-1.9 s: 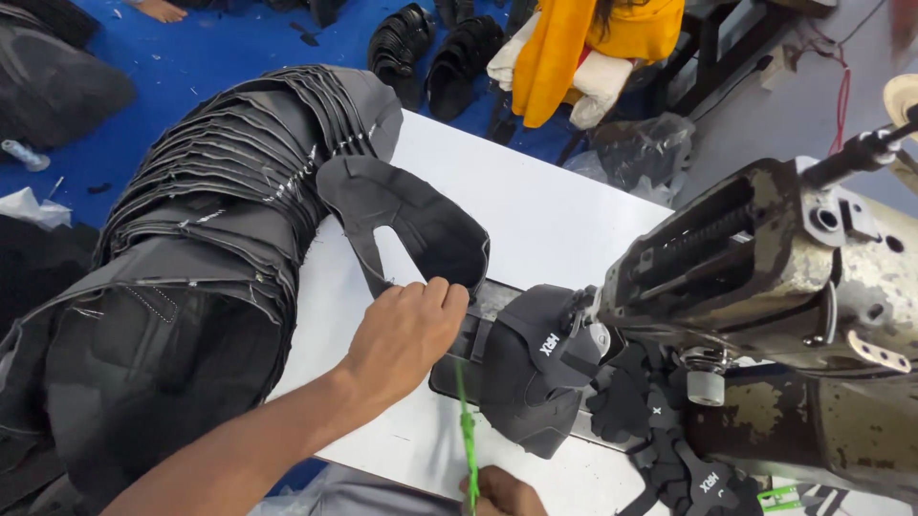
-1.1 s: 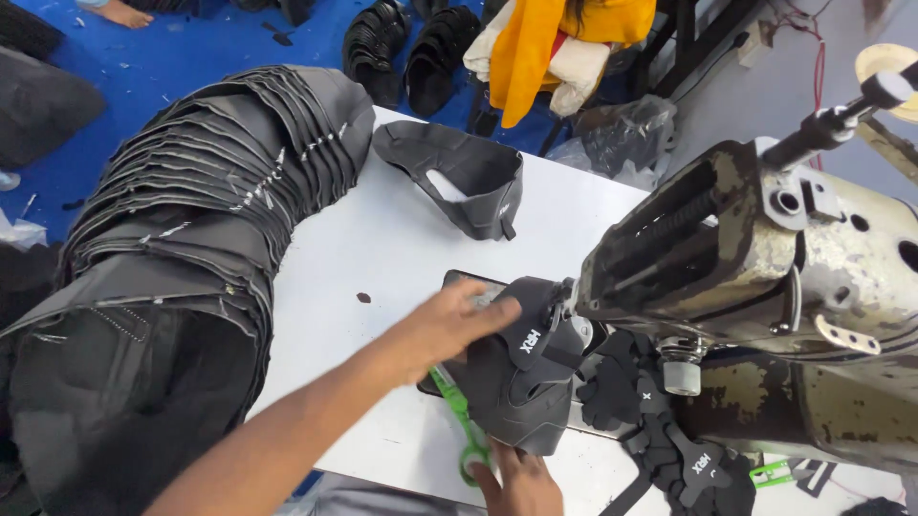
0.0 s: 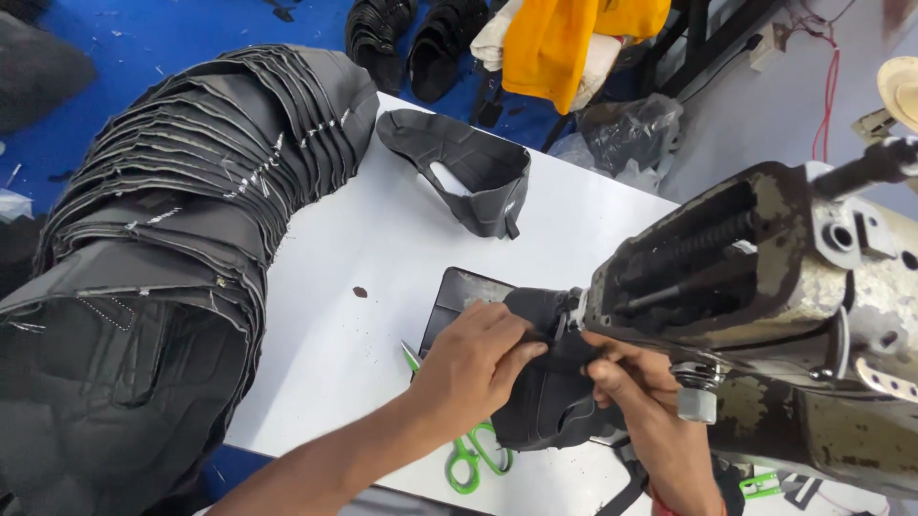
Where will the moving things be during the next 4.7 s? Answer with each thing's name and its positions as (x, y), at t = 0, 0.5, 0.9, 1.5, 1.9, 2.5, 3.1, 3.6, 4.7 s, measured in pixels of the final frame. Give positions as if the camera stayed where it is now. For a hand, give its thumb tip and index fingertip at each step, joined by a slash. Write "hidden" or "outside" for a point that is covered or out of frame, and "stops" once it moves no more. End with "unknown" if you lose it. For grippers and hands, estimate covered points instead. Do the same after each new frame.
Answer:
left hand: (539, 349)/(525, 342) (538, 343)/(517, 340) (535, 358)/(524, 343) (532, 346)/(521, 340) (530, 349)/(516, 341) (526, 381)/(538, 360) (522, 407)/(537, 359) (521, 407)/(536, 358) (506, 403)/(536, 358)
right hand: (606, 364)/(599, 344) (569, 366)/(566, 358) (565, 364)/(562, 360) (566, 362)/(564, 360) (563, 363)/(561, 362) (568, 368)/(570, 355) (640, 349)/(608, 344) (602, 374)/(588, 358) (640, 353)/(603, 348)

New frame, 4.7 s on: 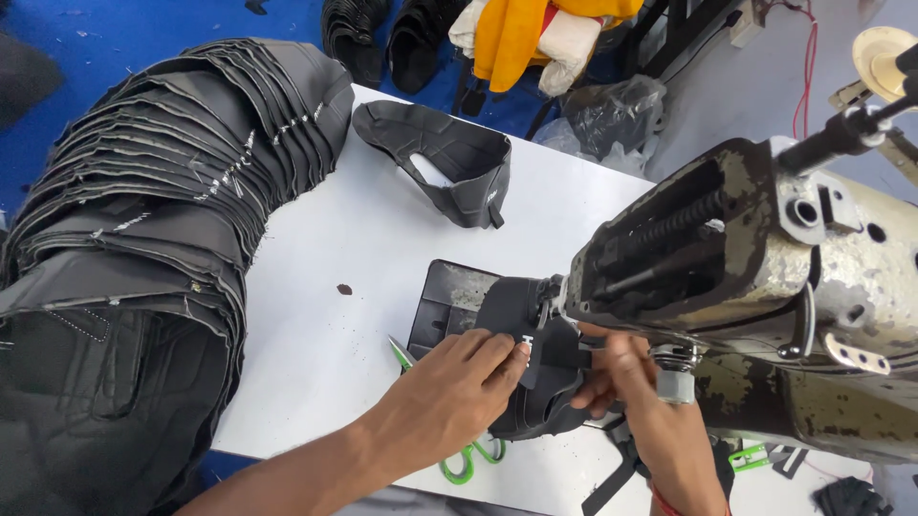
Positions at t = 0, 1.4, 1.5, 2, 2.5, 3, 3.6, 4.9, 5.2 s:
black shoe upper with HRX logo: (536, 361) (516, 349) (514, 344) (515, 340) (519, 334) (517, 325) (523, 326) (518, 305) (515, 302)
left hand: (490, 393)/(518, 347) (499, 327)/(507, 327) (513, 342)/(518, 320) (518, 343)/(521, 304) (521, 333)/(520, 294) (523, 325)/(515, 292) (521, 339)/(518, 285) (526, 312)/(510, 272) (522, 308)/(502, 272)
right hand: (622, 338)/(586, 334) (538, 353)/(540, 347) (538, 350)/(540, 345) (543, 345)/(566, 328) (554, 340)/(567, 321) (556, 328)/(563, 317) (531, 401)/(544, 370) (556, 361)/(564, 330) (559, 355)/(562, 322)

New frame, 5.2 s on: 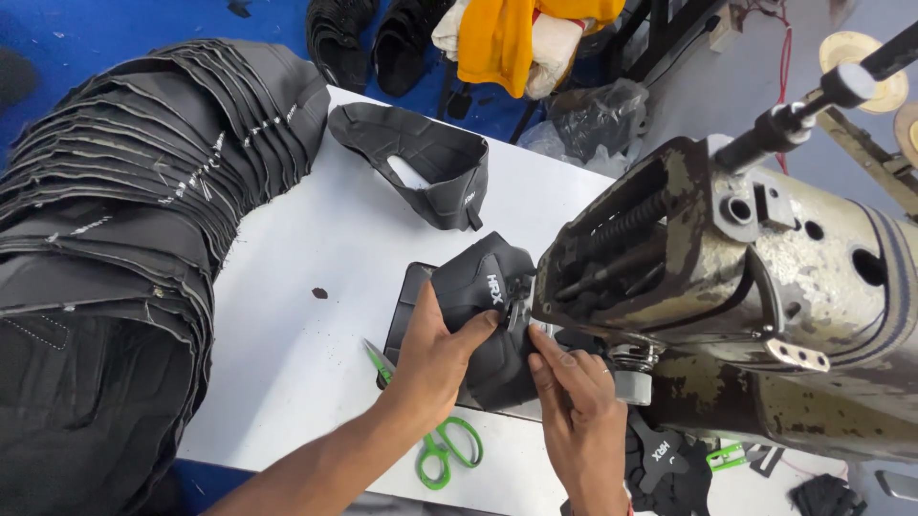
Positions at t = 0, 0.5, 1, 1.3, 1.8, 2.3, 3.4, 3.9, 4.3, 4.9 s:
black shoe upper with HRX logo: (491, 308) (490, 310) (492, 321) (489, 325) (479, 331) (485, 334) (488, 334) (486, 335) (489, 332) (492, 306)
left hand: (497, 314)/(478, 278) (493, 318)/(477, 289) (472, 304)/(473, 283) (454, 329)/(462, 339) (446, 350)/(477, 355) (476, 317)/(483, 264) (467, 354)/(445, 303) (468, 358)/(461, 328) (483, 364)/(473, 356) (484, 333)/(488, 311)
right hand: (534, 361)/(538, 328) (538, 355)/(536, 328) (547, 354)/(541, 331) (539, 384)/(560, 350) (533, 387)/(518, 351) (536, 381)/(523, 345) (552, 381)/(520, 345) (553, 378)/(523, 337) (557, 348)/(530, 321) (563, 349)/(540, 319)

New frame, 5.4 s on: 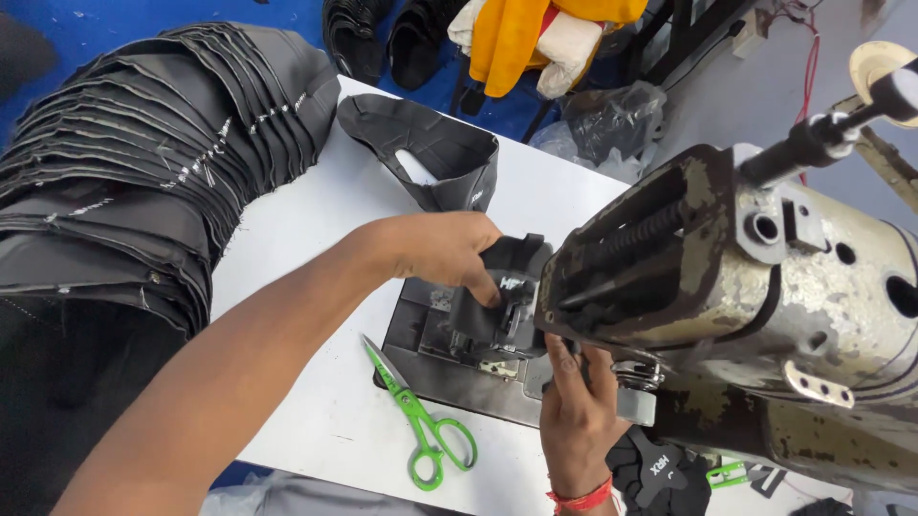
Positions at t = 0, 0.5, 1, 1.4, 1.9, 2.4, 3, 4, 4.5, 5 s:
black shoe upper with HRX logo: (505, 291) (508, 284) (484, 262) (477, 266) (488, 278) (481, 279) (474, 291) (481, 288) stops
left hand: (490, 305)/(493, 292) (492, 292)/(495, 280) (482, 245)/(467, 261) (480, 218)/(487, 237) (483, 215)/(490, 244) (445, 235)/(465, 232) (430, 292)/(455, 240) (431, 285)/(452, 233) (392, 448)/(395, 439) (388, 467)/(391, 455)
right hand: (570, 369)/(552, 331) (563, 371)/(552, 342) (559, 299)/(550, 271) (543, 325)/(544, 269) (542, 323)/(535, 277) (546, 329)/(539, 276) (552, 293)/(545, 290) (550, 296)/(543, 293) (556, 322)/(543, 315) (551, 398)/(574, 377)

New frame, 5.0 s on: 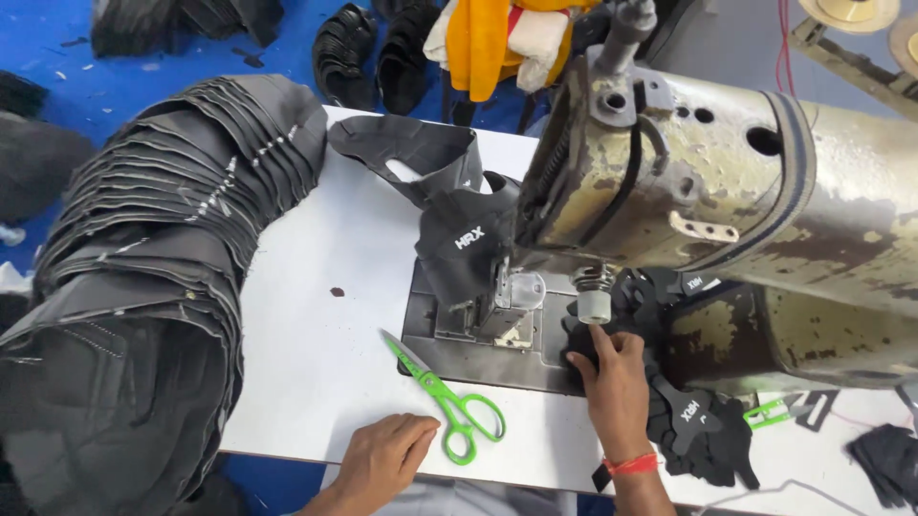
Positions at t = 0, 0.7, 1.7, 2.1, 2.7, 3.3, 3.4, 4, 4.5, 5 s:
green-handled scissors: (438, 390) (438, 390) (443, 380) (461, 385) stops
black shoe upper: (100, 409) (106, 392) (95, 393) (118, 424) (330, 473) (394, 428) (405, 432) (536, 438) (515, 440) (517, 441)
black HRX logo patch: hidden hidden (452, 409) (469, 405) (528, 389) (560, 418) (558, 419) (635, 456) (642, 459) (596, 436)
left hand: (427, 437)/(429, 427) (110, 415)/(14, 395) (122, 388)/(21, 365) (54, 384)/(30, 384) (271, 425)/(300, 391) (470, 499)/(437, 443) (466, 507)/(452, 461) (484, 436)/(502, 408) (516, 438)/(501, 390) (509, 437)/(491, 393)
right hand: (573, 353)/(591, 329) (595, 361)/(612, 355) (472, 416)/(452, 393) (488, 408)/(476, 392) (530, 401)/(533, 385) (560, 426)/(574, 400) (566, 424)/(577, 398) (652, 443)/(652, 432) (654, 455)/(661, 431) (591, 448)/(623, 393)

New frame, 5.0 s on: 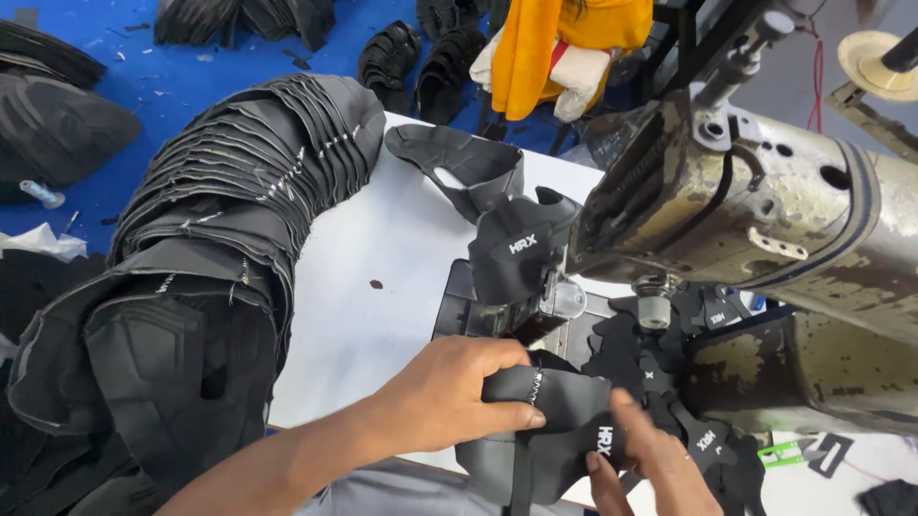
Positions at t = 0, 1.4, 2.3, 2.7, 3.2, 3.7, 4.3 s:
black shoe upper: (542, 427) (534, 419) (536, 428) (534, 431) (551, 435) (546, 454) (545, 462)
black HRX logo patch: (605, 439) (558, 478) (528, 454) (529, 459) (547, 471) (546, 453) (545, 465)
left hand: (535, 422)/(517, 384) (537, 425)/(527, 387) (538, 425)/(526, 407) (534, 431)/(523, 412) (545, 441)/(536, 420) (546, 422)/(533, 405) (545, 435)/(536, 423)
right hand: (599, 450)/(634, 400) (577, 484)/(580, 457) (540, 460)/(547, 439) (575, 440)/(586, 411) (578, 474)/(609, 414) (573, 457)/(601, 403) (563, 462)/(598, 421)

